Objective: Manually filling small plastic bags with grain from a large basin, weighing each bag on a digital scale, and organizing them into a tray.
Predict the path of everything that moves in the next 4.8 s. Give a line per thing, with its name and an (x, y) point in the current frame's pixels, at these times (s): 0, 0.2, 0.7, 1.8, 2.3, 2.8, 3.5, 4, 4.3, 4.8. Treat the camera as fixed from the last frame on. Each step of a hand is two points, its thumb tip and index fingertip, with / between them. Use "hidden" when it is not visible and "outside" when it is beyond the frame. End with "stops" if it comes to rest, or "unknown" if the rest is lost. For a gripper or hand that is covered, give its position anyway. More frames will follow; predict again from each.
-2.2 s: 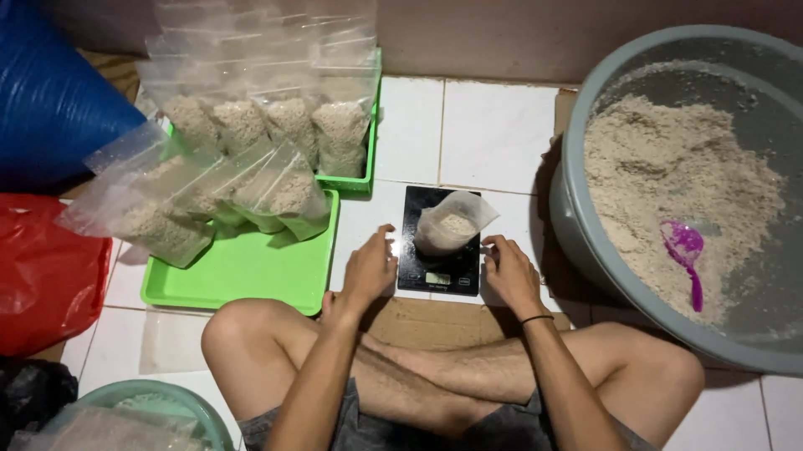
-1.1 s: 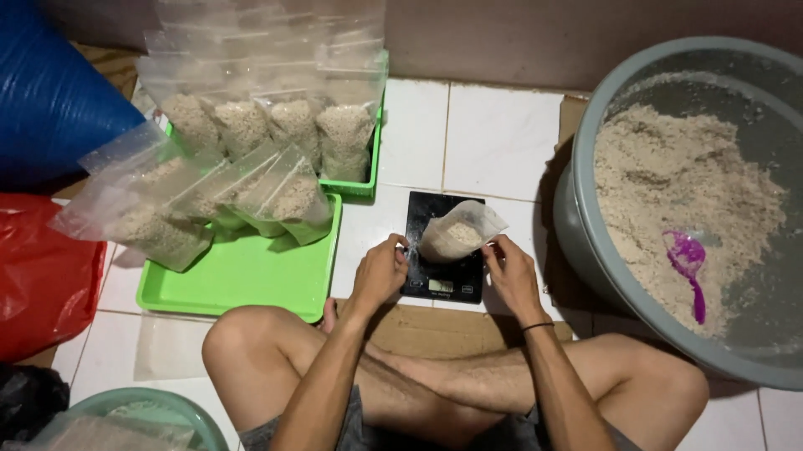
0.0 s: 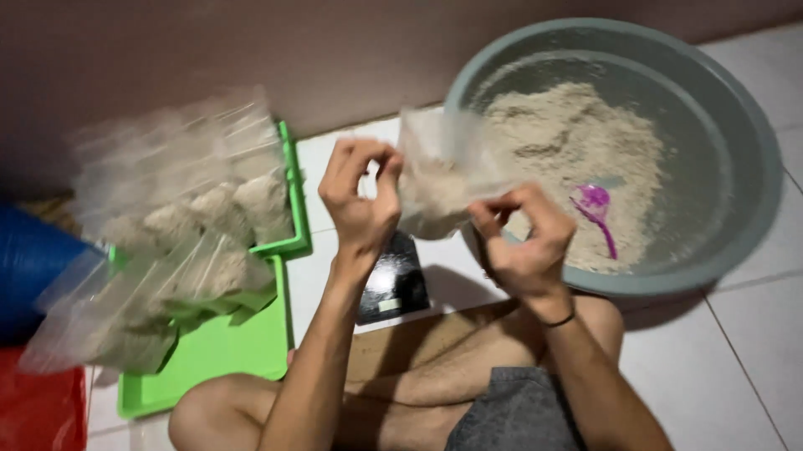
clear plastic bag of grain: (444, 182) (534, 149) (538, 184) (540, 178) (537, 178) (538, 178) (542, 173) stops
magenta plastic scoop: (596, 213) (596, 213) (600, 201) (592, 194) (598, 194) (639, 138) (600, 151) (611, 219) (611, 225) (579, 220)
left hand: (401, 153)/(397, 161) (485, 125)/(483, 130) (504, 163)/(503, 162) (501, 161)/(503, 161) (493, 170)/(501, 154) (494, 176)/(502, 156) (493, 179)/(503, 161) (492, 177)/(501, 161) (489, 176)/(477, 146) (492, 174)/(492, 152)
right hand: (471, 201)/(488, 208) (554, 175)/(567, 180) (592, 213)/(596, 214) (613, 201)/(620, 204) (635, 199)/(632, 215) (713, 171)/(689, 186) (651, 195)/(663, 193) (630, 223)/(640, 231) (644, 218)/(644, 206) (609, 214)/(607, 206)

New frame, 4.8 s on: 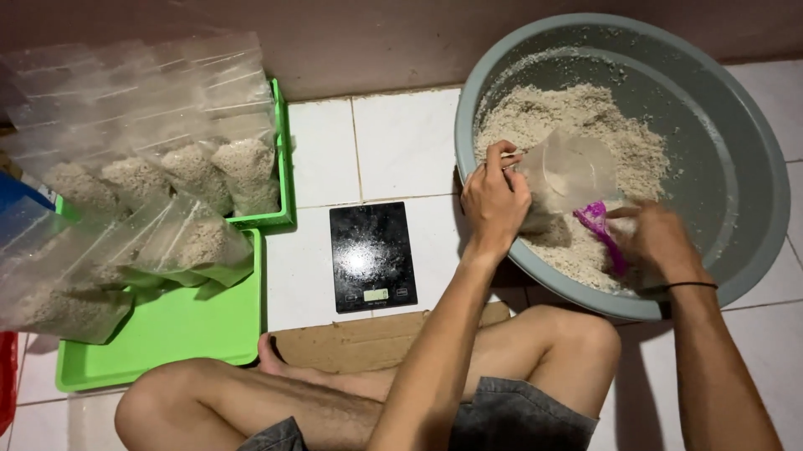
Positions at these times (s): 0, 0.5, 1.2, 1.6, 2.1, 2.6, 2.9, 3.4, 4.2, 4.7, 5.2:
clear plastic bag of grain: (565, 178) (561, 174) (487, 144) (371, 238) (371, 249) (377, 245) (377, 245) (377, 245) (371, 251) stops
left hand: (509, 172)/(514, 148) (524, 155)/(531, 140) (432, 121)/(432, 121) (337, 227)/(339, 232) (342, 247)/(343, 250) (317, 289)/(318, 285) (314, 290)/(314, 284) (344, 303)/(326, 252) (375, 256)/(368, 235) (355, 244)/(348, 237) (347, 242)/(345, 236)
right hand: (612, 228)/(610, 219) (570, 208)/(582, 204) (545, 137)/(550, 140) (410, 232)/(409, 228) (407, 244)/(405, 239) (437, 281)/(432, 273) (431, 276)/(423, 271) (417, 268)/(420, 233) (373, 257)/(375, 235) (383, 241)/(389, 234) (383, 242)/(390, 235)

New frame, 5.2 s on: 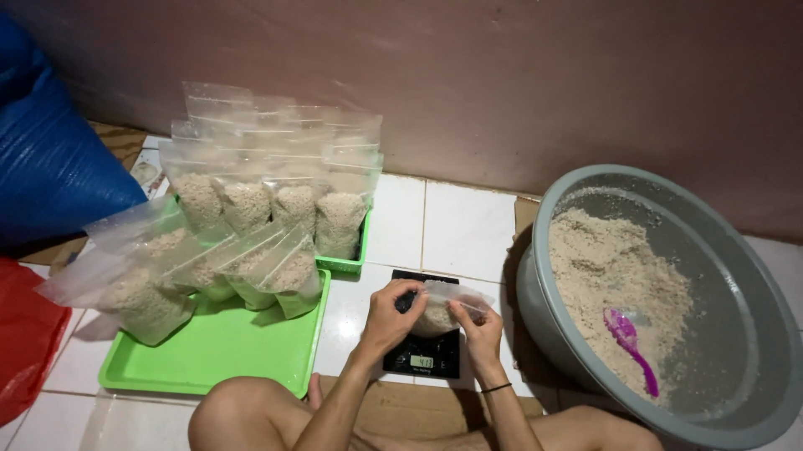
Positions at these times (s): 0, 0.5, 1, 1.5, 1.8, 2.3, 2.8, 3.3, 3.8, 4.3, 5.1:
left hand: (428, 296)/(427, 291) (425, 292)/(423, 289) (431, 296)/(427, 294) (436, 303)/(433, 298) (434, 302)/(431, 300) (437, 306)/(434, 300) (440, 306)/(437, 303) (435, 306)/(433, 303) (433, 305)/(431, 301) (432, 304)/(430, 300) (423, 299)/(417, 293)
right hand: (450, 304)/(455, 300) (449, 301)/(453, 296) (446, 303)/(450, 298) (440, 305)/(443, 298) (438, 304)/(442, 299) (441, 304)/(441, 302) (442, 308)/(442, 305) (446, 307)/(447, 301) (453, 304)/(454, 301) (460, 302)/(464, 304) (466, 303)/(468, 303)

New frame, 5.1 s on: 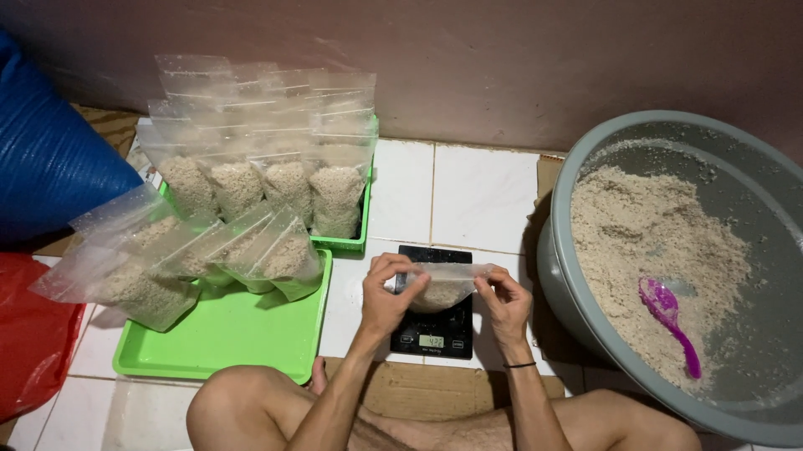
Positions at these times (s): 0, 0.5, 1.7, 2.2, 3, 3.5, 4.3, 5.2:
clear plastic bag of grain: (440, 286) (439, 285) (340, 333) (112, 297) (167, 277) (164, 284) (171, 272) (184, 288)
left hand: (426, 279)/(420, 274) (417, 279)/(409, 274) (370, 356)/(355, 311) (174, 316)/(123, 312) (214, 293)/(146, 292) (197, 294)/(142, 295) (218, 299)/(203, 282) (167, 448)/(145, 427)
right hand: (475, 281)/(478, 281) (473, 280)/(477, 281) (395, 304)/(391, 302) (440, 350)/(439, 339) (442, 343)/(438, 336) (445, 339)/(441, 334) (434, 347)/(431, 342) (432, 352)/(428, 340)

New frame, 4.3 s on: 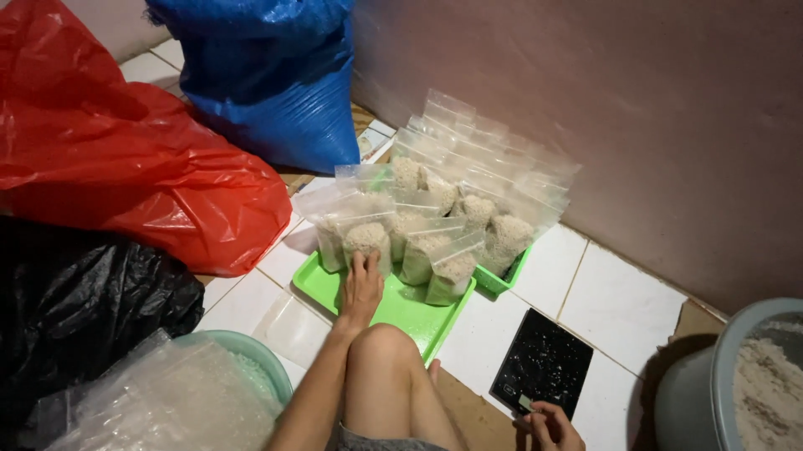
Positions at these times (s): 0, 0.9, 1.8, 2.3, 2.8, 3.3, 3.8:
clear plastic bag of grain: (365, 238) (373, 254) stops
empty clear plastic bag: hidden hidden (189, 415) (346, 314) (598, 390) (595, 379) (585, 385)
left hand: (375, 275)/(376, 257) (321, 362)/(319, 338) (175, 360)/(159, 348) (349, 279)/(340, 276) (586, 358)/(583, 350) (603, 431)/(582, 317) (605, 430)/(598, 343)
right hand: (533, 414)/(531, 408) (527, 417)/(525, 405) (526, 419)/(520, 410) (531, 425)/(523, 414) (632, 436)/(632, 430) (610, 423)/(615, 423) (587, 426)/(592, 428)

